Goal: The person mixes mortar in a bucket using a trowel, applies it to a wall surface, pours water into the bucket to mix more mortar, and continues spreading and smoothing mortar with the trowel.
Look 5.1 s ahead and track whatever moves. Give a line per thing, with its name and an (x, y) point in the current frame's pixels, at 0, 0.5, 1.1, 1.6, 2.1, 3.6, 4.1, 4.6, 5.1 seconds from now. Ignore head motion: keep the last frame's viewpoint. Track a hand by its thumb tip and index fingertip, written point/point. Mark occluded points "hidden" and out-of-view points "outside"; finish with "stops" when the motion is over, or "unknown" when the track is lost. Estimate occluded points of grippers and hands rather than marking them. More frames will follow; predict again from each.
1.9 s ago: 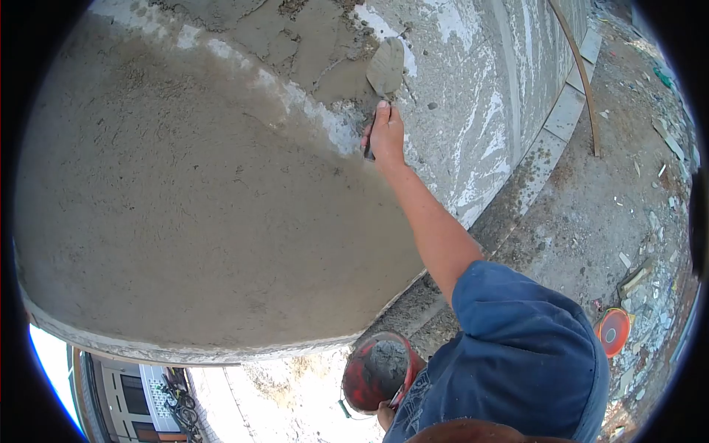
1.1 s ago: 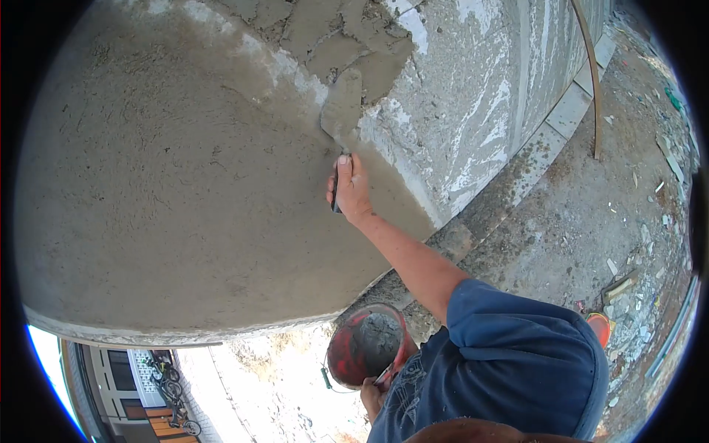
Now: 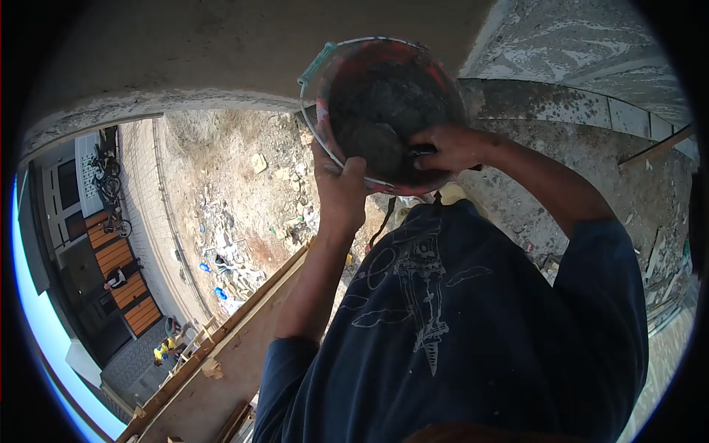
steel trowel with black handle: (393, 148) (461, 95) hidden (521, 1) hidden (395, 95) (377, 160) (413, 135) hidden
red mortar bucket with wire handle: (390, 117) (363, 145) (311, 197) (310, 179) (322, 183) (356, 134) (364, 138) (357, 150) (317, 190)
left hand: (358, 162)/(331, 121) (337, 186)/(326, 173) (313, 187)/(302, 181) (315, 190)/(304, 183) (317, 190)/(305, 182) (328, 189)/(318, 171) (332, 187)/(325, 171) (328, 188)/(319, 170) (316, 162)/(315, 149)
right hand: (422, 163)/(412, 145) (481, 153)/(461, 112) unknown

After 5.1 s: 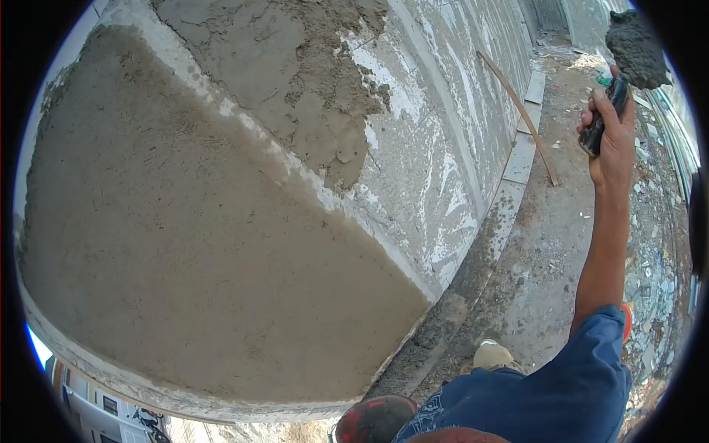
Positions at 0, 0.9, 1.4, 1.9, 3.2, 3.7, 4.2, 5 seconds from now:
steel trowel with black handle: (624, 75) (389, 306) (407, 322) (390, 338) (369, 341) (401, 343) (419, 291) (462, 67)
red mortar bucket with wire handle: (374, 422) (385, 349) (373, 321) (376, 348) (373, 366) (380, 331) (390, 357) (386, 393)
left hand: (362, 405)/(359, 401) (389, 384)/(377, 382) (377, 356)/(369, 352) (377, 382)/(364, 377) (372, 391)/(359, 388) (375, 362)/(366, 356) (387, 392)/(376, 389) (385, 401)/(382, 406)
right hand: (598, 93)/(604, 77) (403, 296)/(390, 298) (420, 316)/(403, 312) (413, 339)/(405, 341) (396, 336)/(370, 326) (419, 340)/(404, 334) (444, 300)/(426, 298) (434, 94)/(447, 84)

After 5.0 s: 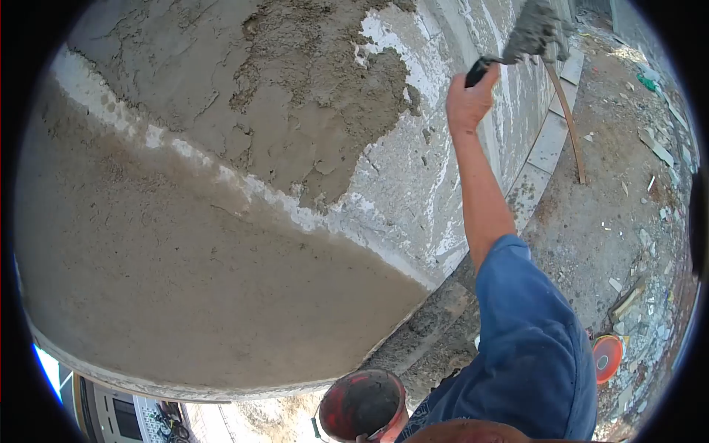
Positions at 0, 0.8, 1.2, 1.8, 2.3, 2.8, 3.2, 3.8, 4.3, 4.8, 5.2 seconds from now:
steel trowel with black handle: (512, 53) (355, 362) (360, 378) (369, 381) (332, 373) (338, 401) (356, 375) (338, 388) (357, 415) (499, 257) (680, 161)
red mortar bucket with wire handle: (362, 408) (364, 375) (346, 393) (332, 404) (344, 405) (334, 415) (322, 424) (317, 421) (337, 401) (345, 396) (332, 400)
left hand: (359, 417)/(358, 418) (332, 393)/(334, 394) (317, 410)/(309, 389) (315, 420)/(299, 401) (314, 417)/(306, 398) (311, 426)/(307, 415) (304, 436)/(297, 424) (300, 433)/(296, 423) (313, 417)/(304, 398) (316, 417)/(303, 399) (313, 418)/(305, 410)
right hand: (463, 87)/(485, 74) (375, 361)/(367, 360) (380, 374)/(372, 372) (386, 379)/(381, 370) (362, 386)/(358, 384) (363, 393)/(358, 391) (376, 377)/(370, 367) (367, 392)/(356, 381) (379, 426)/(370, 416) (493, 318)/(488, 264) (638, 123)/(653, 138)

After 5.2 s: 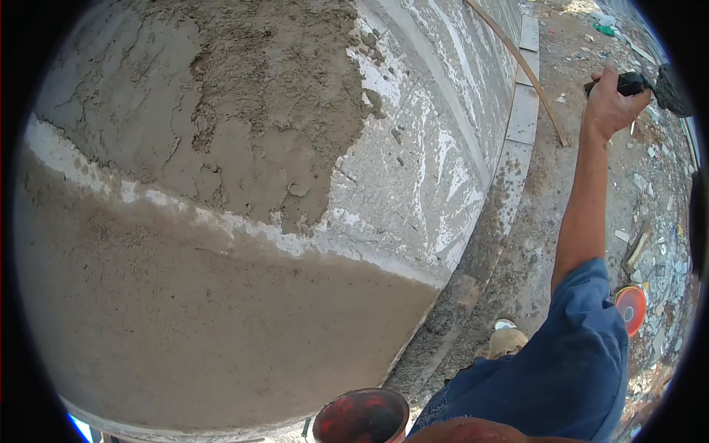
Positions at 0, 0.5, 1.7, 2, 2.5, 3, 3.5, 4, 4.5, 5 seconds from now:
steel trowel with black handle: (654, 86) (361, 309) (386, 426) (373, 378) hidden (384, 126) (370, 10) (366, 8) outside outside
red mortar bucket with wire handle: (360, 419) (360, 397) (363, 425) (365, 418) (366, 425) (406, 359) (505, 333) (539, 307) (569, 281) (592, 257)
left hand: (344, 439)/(334, 433) (338, 431)/(328, 425) (341, 442)/(331, 431) outside/(321, 430) (355, 437)/(340, 429) (392, 391)/(376, 396) (507, 377)/(493, 389) unknown
right hand: (601, 61)/(620, 72) (376, 314)/(359, 298) (403, 435)/(396, 421) (411, 404)/(390, 379) unknown

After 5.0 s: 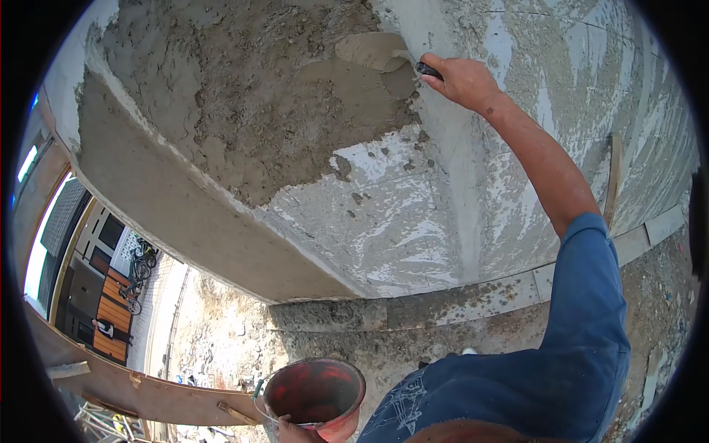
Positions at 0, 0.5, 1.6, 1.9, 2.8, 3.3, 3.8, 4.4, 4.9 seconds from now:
steel trowel with black handle: (393, 55) (363, 56) (443, 95) (409, 124) (408, 62) (342, 323) (331, 286) (281, 308) (259, 322)
red mortar bucket with wire handle: (314, 399) (312, 390) (324, 361) (330, 355) (326, 347) (322, 306) (288, 325) (301, 350) (254, 376)
left hand: (286, 414)/(283, 413) (283, 406)/(281, 405) (298, 381)/(290, 376) (301, 371)/(293, 362) (299, 364)/(286, 352) (299, 324)/(280, 297) (267, 342)/(258, 322) (270, 371)/(262, 357) (237, 389)/(233, 383)
right hand: (428, 82)/(432, 69) (400, 83)/(407, 72) (475, 116)/(483, 107) (447, 142)/(456, 131) (445, 105)/(444, 90) (362, 322)/(356, 314) (350, 295)/(346, 284) (316, 314)/(302, 306) unknown

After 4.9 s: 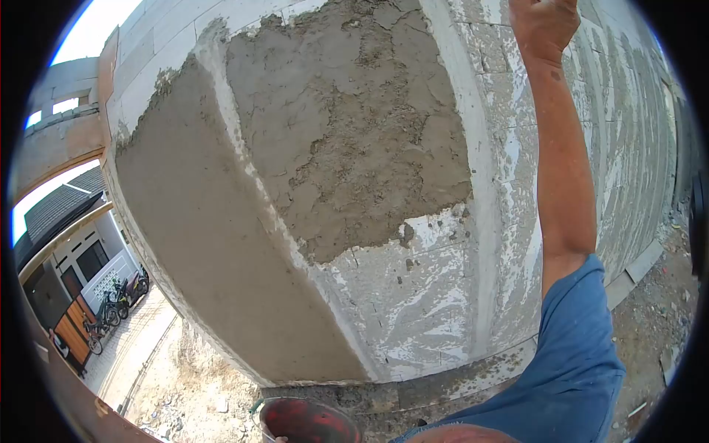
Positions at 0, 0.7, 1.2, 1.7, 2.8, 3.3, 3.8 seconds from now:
steel trowel with black handle: (360, 340) (316, 364) (303, 358) (298, 389) (322, 405) (329, 92) hidden
red mortar bucket with wire handle: (309, 423) (300, 417) (296, 378) (288, 385) (313, 377) (293, 403) (289, 376)
left hand: (285, 438)/(276, 433) (274, 428)/(261, 413) (270, 393)/(258, 369) (257, 395)/(248, 370) (285, 387)/(283, 380) (262, 407)/(252, 389) (258, 378)/(254, 370)

